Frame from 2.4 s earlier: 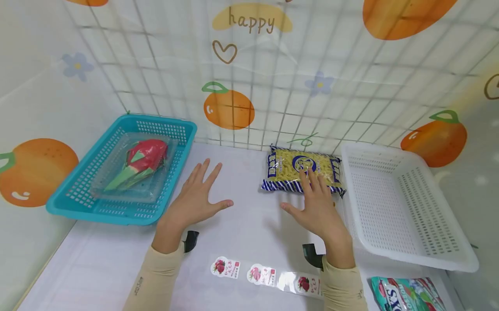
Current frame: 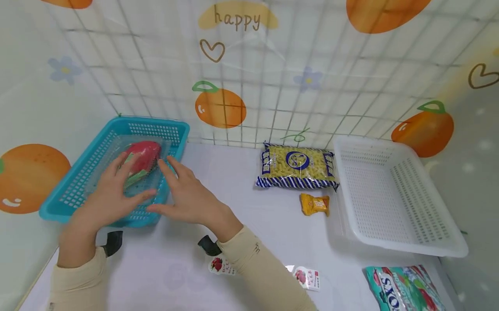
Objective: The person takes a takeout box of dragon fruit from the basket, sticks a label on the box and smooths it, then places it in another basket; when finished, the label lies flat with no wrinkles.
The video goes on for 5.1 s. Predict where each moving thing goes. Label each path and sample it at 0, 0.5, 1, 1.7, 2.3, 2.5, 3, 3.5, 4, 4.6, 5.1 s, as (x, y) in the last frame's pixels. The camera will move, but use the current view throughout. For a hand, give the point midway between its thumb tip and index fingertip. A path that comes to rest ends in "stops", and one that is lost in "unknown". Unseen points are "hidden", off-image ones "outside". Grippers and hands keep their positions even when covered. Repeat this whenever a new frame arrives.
left hand: (145, 173) (121, 166) (114, 161) (114, 170) (115, 174) (116, 175) (115, 177) (115, 176) stops
right hand: (153, 183) (137, 181) (121, 178) (123, 174) (137, 181) (137, 182) (136, 182) (136, 182) (134, 182) (132, 178) (132, 178)

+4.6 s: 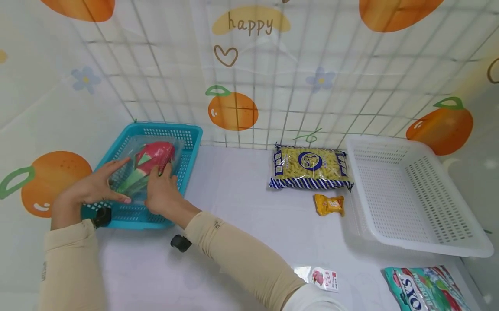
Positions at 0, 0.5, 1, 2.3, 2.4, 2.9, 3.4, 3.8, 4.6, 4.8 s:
clear takeout box of dragon fruit: (147, 166) (148, 165) (146, 164) (148, 159) (149, 159) (158, 159) (168, 159) (177, 160) (197, 162) (202, 164)
left hand: (131, 177) (132, 177) (129, 176) (127, 173) (130, 173) (140, 172) (150, 173) (160, 174) (182, 177) (187, 179)
right hand: (150, 182) (150, 181) (149, 181) (151, 177) (153, 177) (165, 177) (175, 177) (186, 177) (207, 180) (212, 182)

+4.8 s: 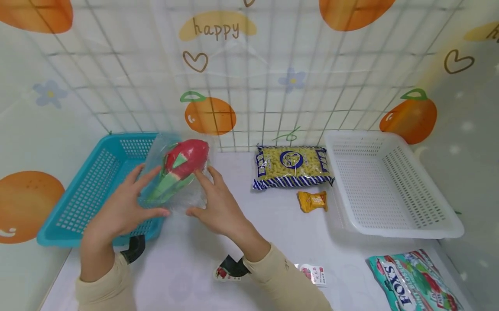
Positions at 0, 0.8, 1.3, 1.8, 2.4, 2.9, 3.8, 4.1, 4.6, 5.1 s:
clear takeout box of dragon fruit: (179, 171) (188, 170) (197, 172) (199, 172) (206, 170) (209, 171) (211, 177) stops
left hand: (165, 188) (176, 188) (184, 190) (187, 189) (193, 189) (196, 188) (201, 189) (201, 190) (202, 193) (201, 195)
right hand: (190, 189) (201, 189) (209, 191) (212, 191) (216, 191) (219, 190) (223, 191) (223, 191) (223, 194) (226, 195)

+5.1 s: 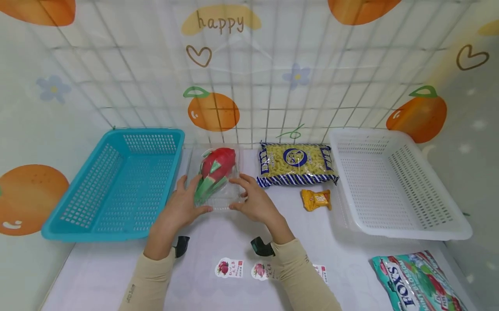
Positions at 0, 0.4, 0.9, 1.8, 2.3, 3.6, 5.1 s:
white strip of fruit labels: (267, 272) (267, 272) (267, 272) (272, 271) (273, 272) (260, 263) (253, 238)
dragon fruit label sticker: (229, 268) (229, 268) (229, 268) (231, 268) (232, 271) (227, 244) (253, 200)
left hand: (204, 192) (204, 197) (204, 225) (232, 266) (232, 271) (227, 239) (256, 194)
right hand: (229, 193) (245, 195) (280, 223) (294, 265) (296, 272) (286, 281) (260, 213)

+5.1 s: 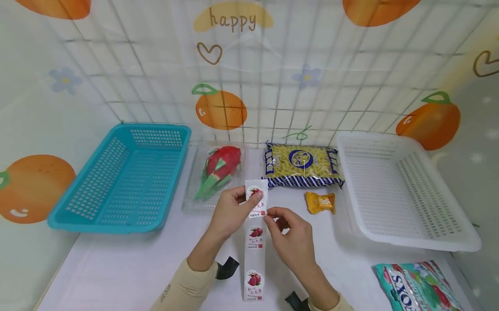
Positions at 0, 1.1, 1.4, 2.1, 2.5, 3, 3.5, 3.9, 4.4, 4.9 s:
white strip of fruit labels: (256, 239) (253, 239) (265, 237) (266, 242) (262, 246) (262, 248) (264, 258) stops
dragon fruit label sticker: (257, 201) (261, 203) (269, 200) (276, 201) (276, 199) (272, 210) (274, 211) (278, 208) (275, 210) (265, 209)
left hand: (260, 194) (265, 197) (273, 205) (275, 214) (276, 219) (266, 213) (261, 210) (272, 218) (263, 202) (259, 203)
right hand: (264, 214) (266, 217) (273, 214) (277, 213) (278, 214) (277, 215) (279, 215) (281, 213) (279, 212) (268, 217)

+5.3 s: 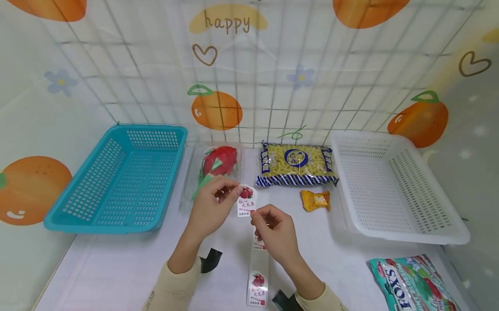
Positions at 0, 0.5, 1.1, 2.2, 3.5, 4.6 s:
dragon fruit label sticker: (247, 201) (223, 174) (214, 162) (214, 166) stops
left hand: (240, 189) (219, 162) (208, 153) (208, 158) (208, 164) (202, 185)
right hand: (250, 214) (226, 189) (218, 174) (220, 178) (216, 169) (256, 181)

